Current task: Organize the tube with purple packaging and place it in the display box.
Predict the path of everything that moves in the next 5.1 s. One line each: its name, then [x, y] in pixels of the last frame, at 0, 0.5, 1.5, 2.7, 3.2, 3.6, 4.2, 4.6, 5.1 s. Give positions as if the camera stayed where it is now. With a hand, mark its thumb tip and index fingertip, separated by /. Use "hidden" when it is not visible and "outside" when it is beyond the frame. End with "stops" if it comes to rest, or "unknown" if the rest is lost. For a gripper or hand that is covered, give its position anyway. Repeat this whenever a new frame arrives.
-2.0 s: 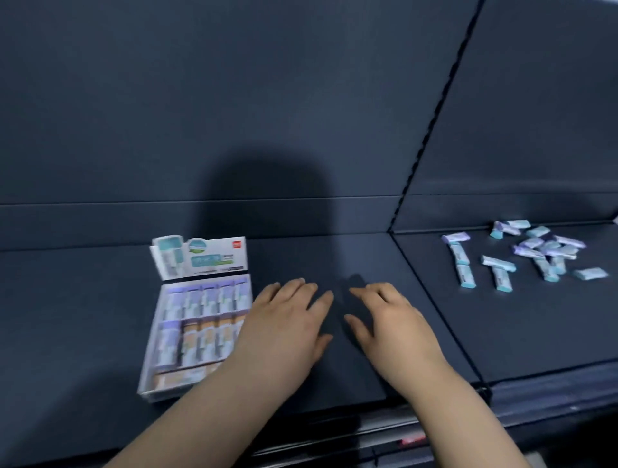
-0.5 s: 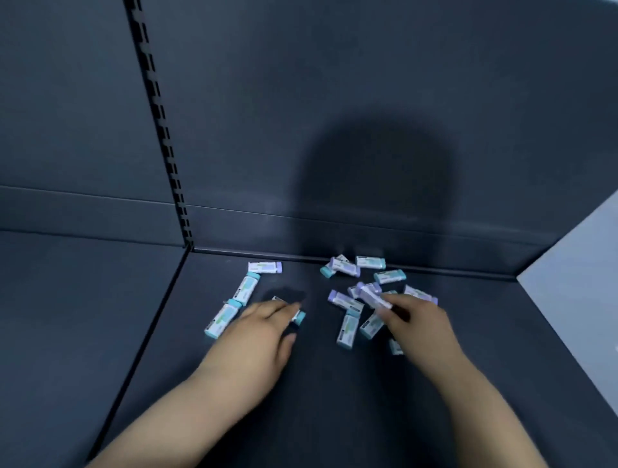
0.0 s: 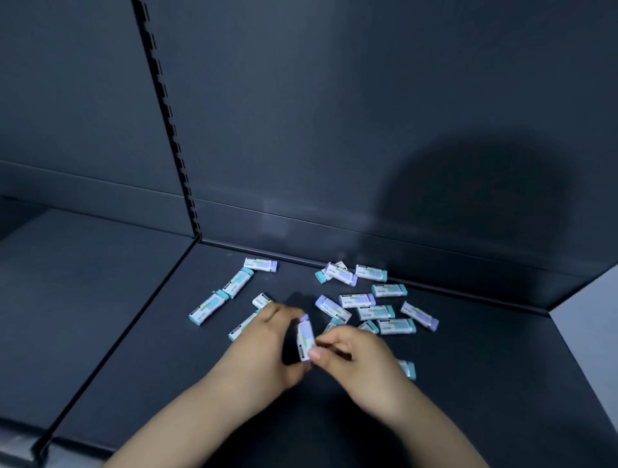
purple and white tube: [305, 339] [284, 356] [219, 379] outside outside outside outside outside outside
purple and white tube: [333, 309] [318, 288] [262, 376] outside outside outside outside outside outside
left hand: [315, 356]/[311, 303] [298, 366]/[295, 310] [255, 387]/[269, 331] outside/[10, 275] outside outside outside outside [35, 351]/[64, 273]
right hand: [310, 349]/[312, 347] [320, 284]/[320, 282] [256, 403]/[256, 354] outside/[17, 263] outside outside outside outside [43, 381]/[116, 308]

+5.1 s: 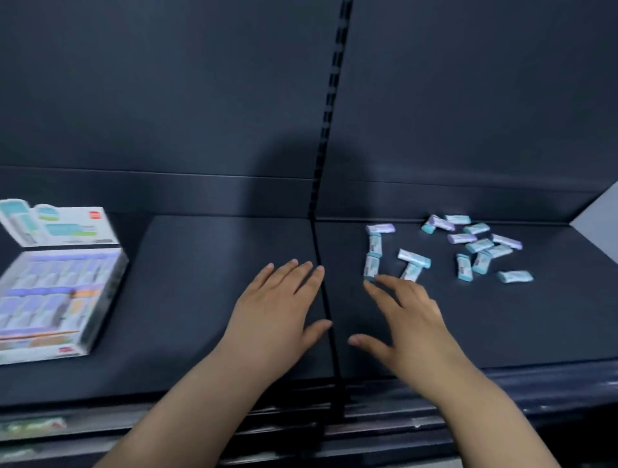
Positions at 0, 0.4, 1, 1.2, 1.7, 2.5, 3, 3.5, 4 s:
purple and white tube: [463, 238] [463, 238] [463, 238] [463, 238] [463, 238] [448, 270] [425, 308] [398, 315] [297, 315]
purple and white tube: [507, 241] [507, 241] [507, 241] [507, 241] [508, 236] [488, 298] [446, 307] [432, 299] [324, 313]
left hand: [339, 311]/[329, 247] [371, 316]/[353, 270] [425, 291]/[414, 252] [458, 304]/[444, 262] [468, 243]/[459, 226] [438, 268]/[447, 274] [444, 325]/[417, 274] [418, 340]/[402, 294] [326, 347]/[302, 294]
right hand: [345, 334]/[361, 270] [394, 318]/[406, 264] [506, 265]/[506, 247] [538, 253]/[527, 236] [525, 237]/[515, 235] [481, 274]/[488, 278] [460, 329]/[430, 286] [432, 324]/[423, 279] [319, 341]/[327, 294]

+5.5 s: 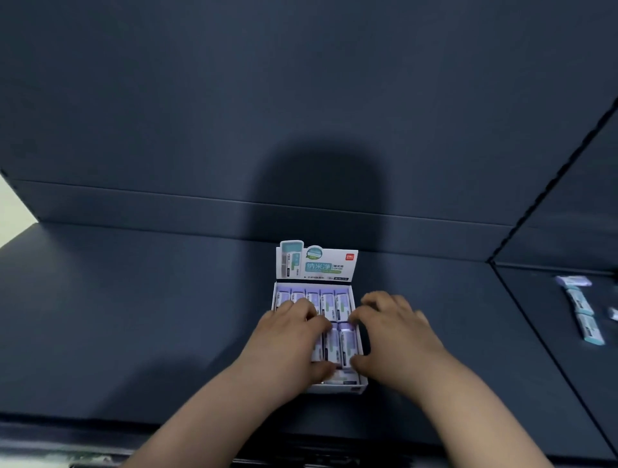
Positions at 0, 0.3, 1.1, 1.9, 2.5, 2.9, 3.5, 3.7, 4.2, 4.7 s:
purple and white tube: [574, 281] [574, 281] [574, 281] [574, 281] [592, 281] outside outside outside outside outside
left hand: [343, 356]/[339, 311] [343, 355]/[341, 312] [450, 359]/[439, 314] outside/[589, 340] [595, 291]/[599, 273] [571, 281]/[567, 271] outside outside outside outside
right hand: [346, 349]/[341, 309] [338, 347]/[336, 317] [470, 338]/[476, 297] outside outside outside outside outside outside outside

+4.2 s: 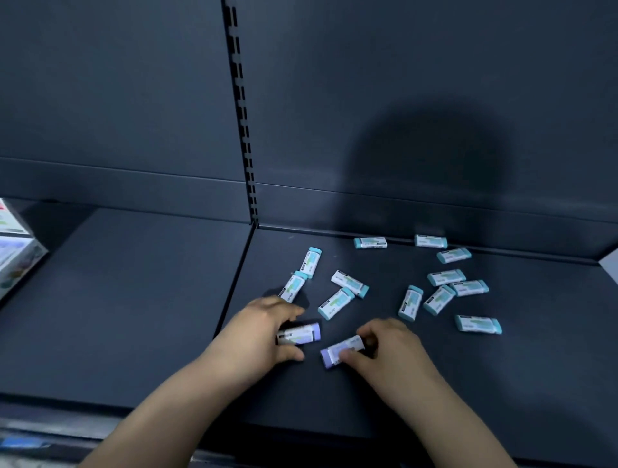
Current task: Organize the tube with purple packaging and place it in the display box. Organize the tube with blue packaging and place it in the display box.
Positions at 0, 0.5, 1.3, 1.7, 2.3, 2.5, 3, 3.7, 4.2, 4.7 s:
purple and white tube: [343, 351] [336, 338] outside outside outside outside outside outside outside hidden
purple and white tube: [299, 335] [296, 330] outside outside outside outside outside outside outside hidden
left hand: [308, 349]/[308, 299] [298, 332]/[306, 298] outside outside outside outside outside outside [197, 343]/[214, 278] [275, 322]/[290, 268]
right hand: [339, 345]/[351, 326] [333, 346]/[329, 328] outside outside outside outside outside outside/[18, 244] [203, 335]/[240, 273] [315, 327]/[337, 283]

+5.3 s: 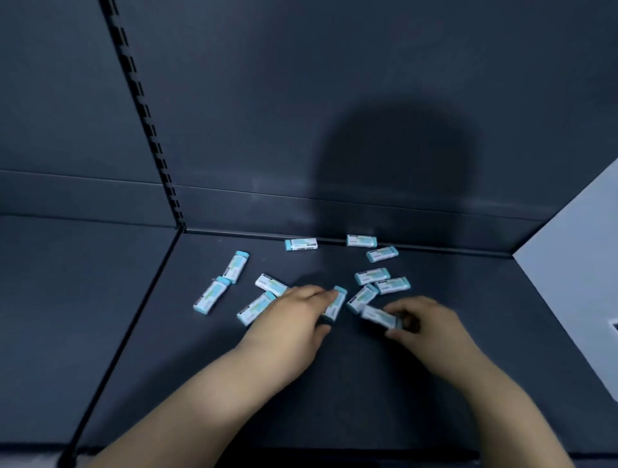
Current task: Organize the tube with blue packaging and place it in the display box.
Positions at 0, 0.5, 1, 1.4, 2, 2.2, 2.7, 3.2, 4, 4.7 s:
blue and white tube: [380, 317] [354, 323] [324, 341] [334, 347] [341, 340] [335, 342] [337, 335] [324, 339] [30, 329] outside
blue and white tube: [362, 298] [357, 302] [361, 307] [361, 327] [370, 332] [361, 334] [358, 341] [352, 340] [105, 325] outside
left hand: [332, 313]/[342, 271] [336, 315]/[341, 317] [311, 333]/[306, 335] [329, 339]/[323, 322] [349, 351]/[329, 304] [347, 363]/[327, 311] [336, 358]/[333, 314] [311, 334]/[323, 295] [64, 369]/[85, 297] outside
right hand: [390, 336]/[381, 313] [360, 309]/[359, 308] [358, 316]/[353, 291] [363, 346]/[349, 298] [362, 355]/[353, 303] [362, 359]/[359, 311] [355, 364]/[342, 309] [348, 361]/[336, 304] [58, 359]/[78, 287] outside

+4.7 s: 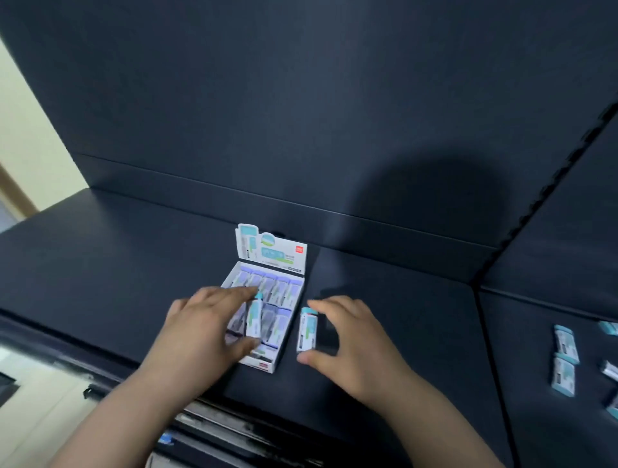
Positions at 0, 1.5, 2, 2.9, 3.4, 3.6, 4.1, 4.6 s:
blue and white tube: [254, 316] hidden hidden hidden hidden hidden hidden [286, 308]
blue and white tube: [307, 330] hidden hidden hidden hidden hidden hidden [244, 296]
blue and white tube: [564, 376] [564, 376] [564, 374] outside outside outside outside [440, 376]
blue and white tube: [613, 407] [613, 407] [607, 398] outside outside outside outside [470, 385]
left hand: [258, 353]/[257, 293] [563, 415]/[571, 366] [580, 392]/[573, 363] outside outside outside outside [460, 414]/[451, 351]
right hand: [294, 352]/[302, 292] outside [613, 409]/[616, 375] outside outside outside outside [461, 413]/[467, 358]

